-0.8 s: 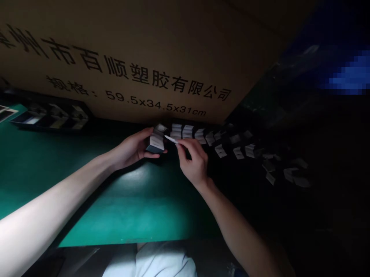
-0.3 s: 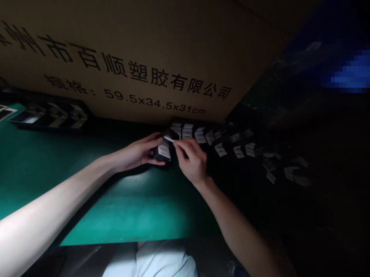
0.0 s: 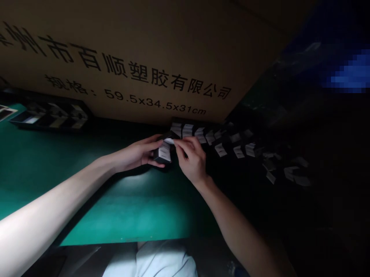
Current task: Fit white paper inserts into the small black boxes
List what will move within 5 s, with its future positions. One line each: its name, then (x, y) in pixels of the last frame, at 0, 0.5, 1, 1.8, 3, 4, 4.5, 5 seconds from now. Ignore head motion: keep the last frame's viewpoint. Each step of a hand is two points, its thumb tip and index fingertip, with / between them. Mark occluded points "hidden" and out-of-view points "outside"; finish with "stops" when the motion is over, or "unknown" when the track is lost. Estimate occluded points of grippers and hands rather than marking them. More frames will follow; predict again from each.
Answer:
small black box with white contents: (164, 151) (164, 150) (164, 148) (164, 146) (164, 144) stops
left hand: (164, 143)/(168, 138) (164, 142)/(169, 137) (163, 142)/(168, 136) (162, 141)/(167, 136) (164, 147)/(169, 133) (165, 148)/(168, 129) (165, 146)/(170, 132) (165, 147)/(169, 133)
right hand: (179, 144)/(172, 143) (176, 146)/(171, 142) (173, 147)/(169, 139) (174, 156)/(170, 136) stops

